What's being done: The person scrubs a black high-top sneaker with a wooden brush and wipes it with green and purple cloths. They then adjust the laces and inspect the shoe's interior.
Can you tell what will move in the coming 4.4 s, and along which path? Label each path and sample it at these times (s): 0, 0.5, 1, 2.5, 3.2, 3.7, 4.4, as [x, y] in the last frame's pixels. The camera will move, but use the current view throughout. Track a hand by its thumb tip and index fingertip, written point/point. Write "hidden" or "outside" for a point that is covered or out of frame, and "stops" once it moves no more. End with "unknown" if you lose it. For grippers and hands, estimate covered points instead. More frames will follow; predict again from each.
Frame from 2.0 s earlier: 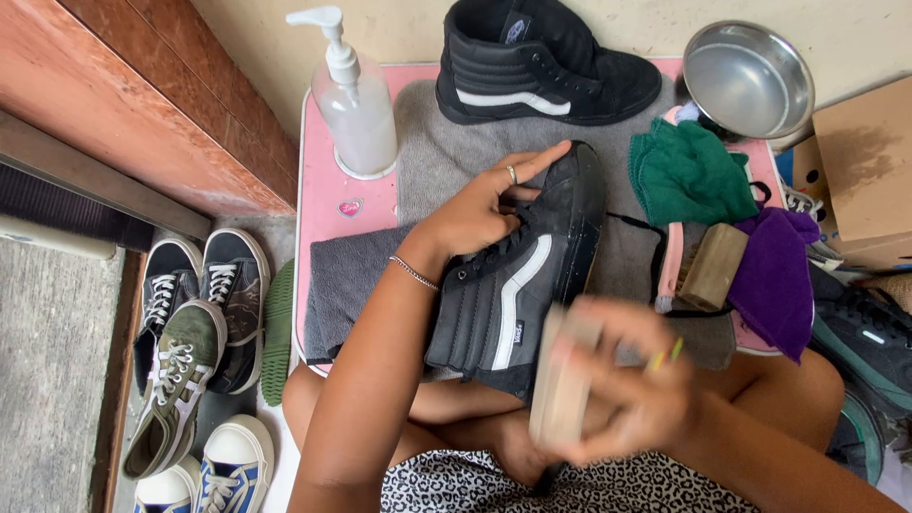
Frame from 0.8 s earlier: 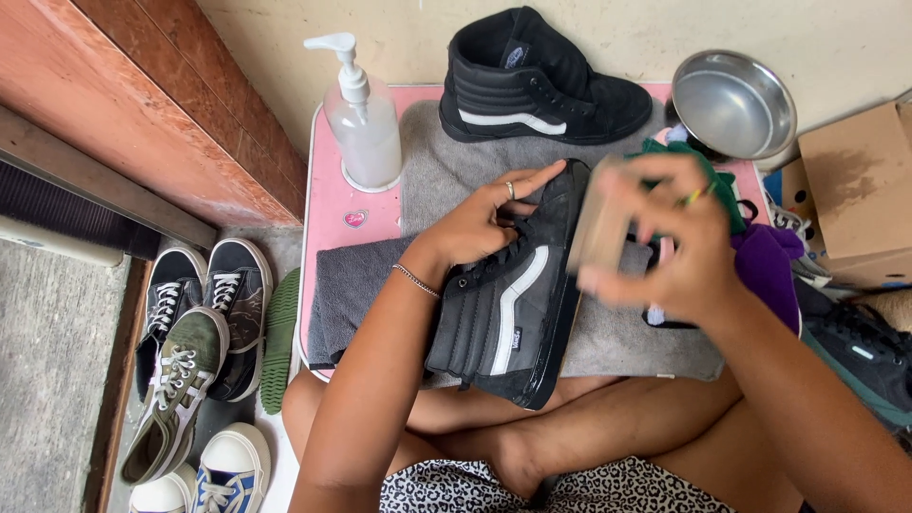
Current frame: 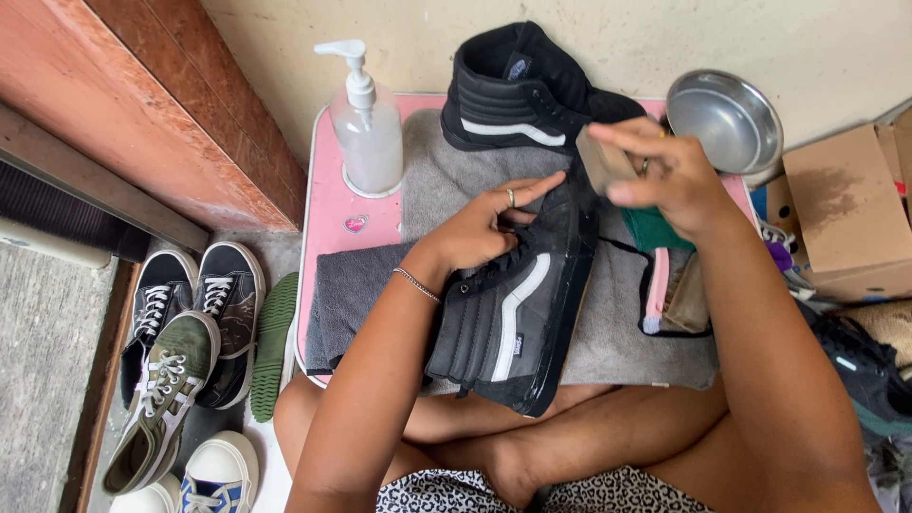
black high-top sneaker with laces: [516, 296] [517, 297] [518, 299] [518, 291] [485, 319] [481, 316] [521, 299]
wooden brush with black bristles: [601, 162] [597, 146] [603, 181] [541, 400] [521, 285] [513, 317] [631, 247]
left hand: [516, 239]/[566, 172] [513, 238]/[565, 172] [499, 242]/[567, 178] [500, 241]/[564, 177] [523, 248]/[565, 180] [494, 244]/[565, 178] [499, 242]/[567, 178]
right hand: [598, 194]/[593, 116] [595, 179]/[603, 107] [608, 224]/[598, 141] [540, 458]/[529, 383] [509, 326]/[519, 255] [509, 359]/[496, 288] [610, 297]/[650, 198]

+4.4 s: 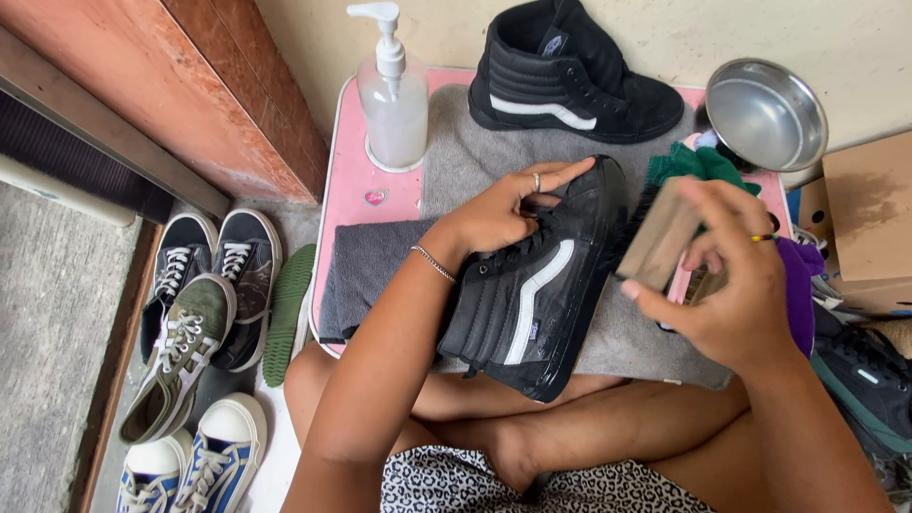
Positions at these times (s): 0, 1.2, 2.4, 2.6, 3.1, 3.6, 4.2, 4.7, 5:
wooden brush with black bristles: [657, 238] [635, 213] stops
green cloth: [694, 171] [681, 184] [568, 282] [551, 352] [622, 211] [566, 367] [686, 169] [579, 235] [552, 382]
left hand: [519, 226]/[594, 163] [531, 231]/[592, 160] [522, 221]/[590, 166] [517, 221]/[588, 163] [520, 222]/[587, 161] [521, 220]/[589, 164] [522, 224]/[580, 156] [537, 224]/[571, 174] [534, 223]/[570, 174]
right hand: [631, 288]/[682, 187] [671, 227]/[704, 168] [541, 334]/[540, 328] [516, 412]/[512, 394] [617, 200]/[602, 193] [520, 399]/[519, 390] [642, 159]/[648, 137] [570, 249]/[575, 243] [539, 425]/[526, 405]

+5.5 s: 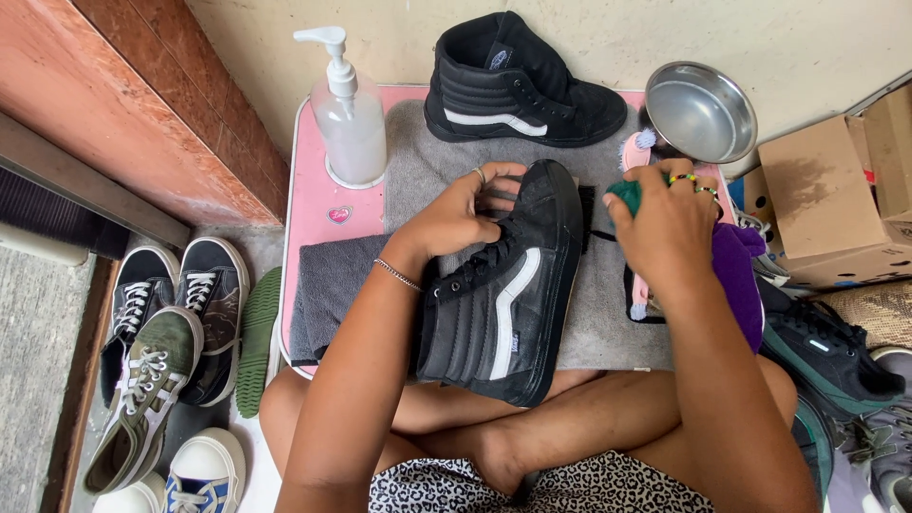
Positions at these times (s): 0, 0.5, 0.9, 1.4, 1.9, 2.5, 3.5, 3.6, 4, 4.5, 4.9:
black high-top sneaker with laces: [510, 291] [516, 296] [548, 294] [560, 296] [566, 300] [559, 293] stops
wooden brush with black bristles: [586, 217] [586, 217] [575, 195] [521, 159] [472, 196] [506, 157] [543, 156] [500, 203] [509, 172] [541, 177] [535, 180]
green cloth: [626, 197] [641, 221] stops
left hand: [493, 234]/[520, 171] [484, 186]/[505, 143] [494, 182]/[503, 155] [490, 194]/[510, 169] [488, 191]/[511, 177] [474, 196]/[506, 185] [494, 187]/[506, 177] [496, 186]/[508, 175] [490, 187]/[506, 181] [496, 184]/[506, 174] [498, 183]/[506, 173]
right hand: [617, 204]/[632, 185] [559, 252]/[554, 189] [583, 231]/[568, 188] [506, 207]/[529, 134] [490, 258]/[482, 180] [503, 195]/[522, 134] [523, 193]/[556, 130] [504, 252]/[499, 171] [485, 207]/[536, 156] [520, 219]/[558, 159] [510, 216]/[548, 171]

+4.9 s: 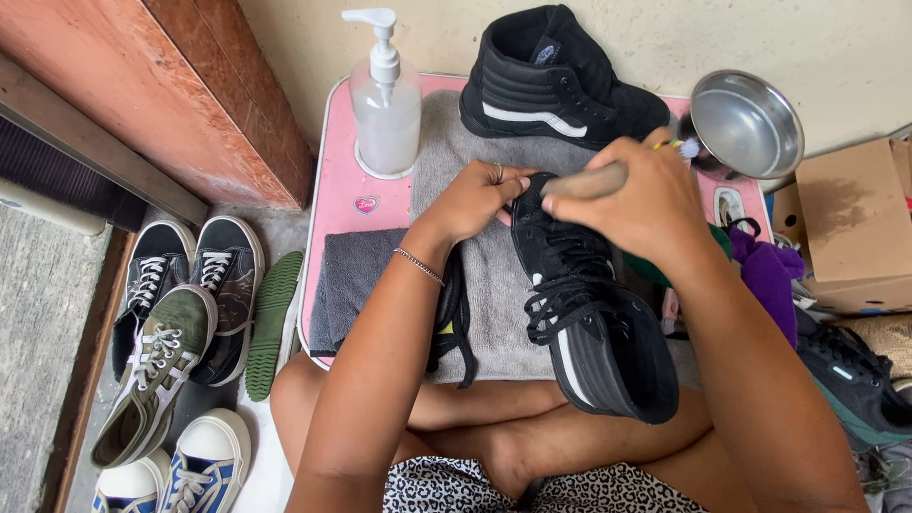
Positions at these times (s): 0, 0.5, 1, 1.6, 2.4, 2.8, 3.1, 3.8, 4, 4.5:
wooden brush with black bristles: [584, 184] [559, 184] [560, 192] [570, 172] [554, 201] [605, 202] [576, 206] [604, 174] stops
green cloth: [712, 245] [712, 245] [712, 245] [712, 245] [712, 245] [712, 245] [712, 245] [660, 233] [693, 174] [524, 192]
left hand: [532, 183]/[541, 173] [527, 182]/[537, 177] [529, 183]/[538, 175] [529, 182]/[537, 176] [526, 182]/[537, 175] [530, 184]/[544, 182] [531, 184]/[545, 178] [527, 183]/[543, 178] [524, 185]/[544, 176] [519, 133]/[526, 152]
right hand: [548, 218]/[590, 174] [517, 211]/[582, 188] [517, 224]/[581, 192] [529, 206]/[596, 152] [537, 250]/[550, 178] [593, 235]/[592, 174] [570, 233]/[573, 164] [671, 265]/[663, 207] [715, 196]/[709, 147] [515, 214]/[534, 187]

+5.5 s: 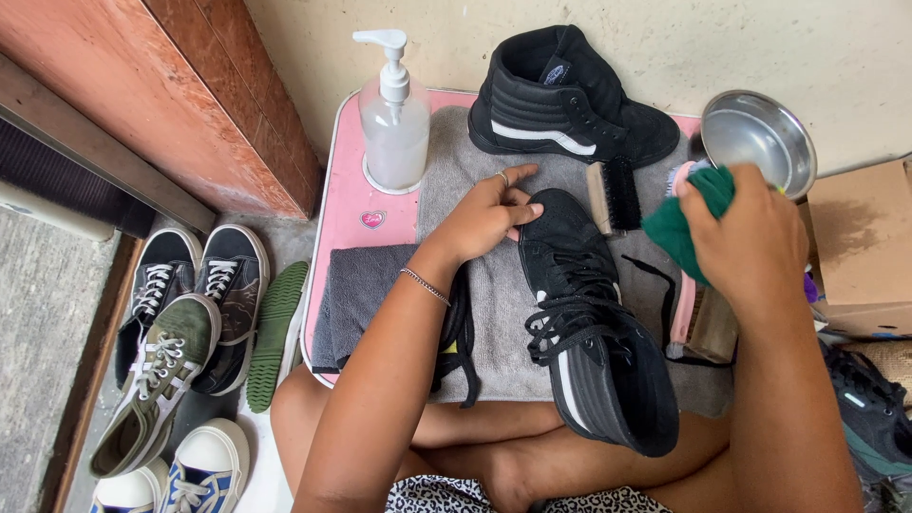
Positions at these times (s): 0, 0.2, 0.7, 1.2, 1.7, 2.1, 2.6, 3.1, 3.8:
black high-top sneaker with laces: [587, 319] [588, 319] [586, 319] [584, 318] [583, 320] [591, 324] [595, 328] [593, 326] [601, 293]
green cloth: [688, 221] [676, 237] [702, 252] stops
purple cloth: [809, 289] [809, 289] [809, 289] [860, 305] [592, 202] [585, 194] [619, 278] [802, 307] [828, 325]
left hand: [540, 210]/[540, 169] [538, 210]/[545, 176] [540, 210]/[548, 187] [540, 210]/[551, 189] [526, 210]/[540, 197] [542, 215]/[547, 194] [543, 212]/[552, 193] [555, 227]/[559, 188] [522, 159]/[516, 173]
right hand: [682, 183]/[723, 186] [650, 236]/[688, 207] [689, 304]/[739, 243] [894, 275]/[886, 268] [547, 190]/[560, 167] [566, 188]/[579, 166] [618, 264]/[610, 256] [834, 269]/[872, 260] [662, 336]/[685, 310]

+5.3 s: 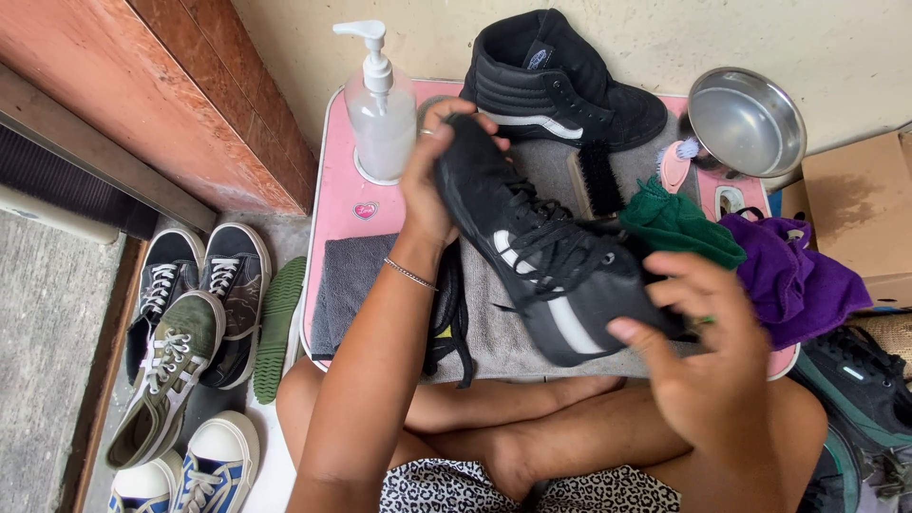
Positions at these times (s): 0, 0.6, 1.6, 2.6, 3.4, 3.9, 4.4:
black high-top sneaker with laces: [549, 249] [546, 259] [539, 256] [538, 257] [531, 266] [534, 260] [540, 263]
left hand: [448, 130]/[469, 113] [514, 173]/[528, 140] [534, 164]/[518, 157] [509, 171]/[531, 149] [511, 183]/[550, 127] [518, 182]/[553, 139] [519, 184]/[556, 134]
right hand: [613, 323]/[657, 261] [611, 162]/[612, 193] [580, 319]/[583, 276] [583, 228]/[569, 220] [621, 386]/[601, 384] [569, 245]/[594, 200] [586, 236]/[604, 218]

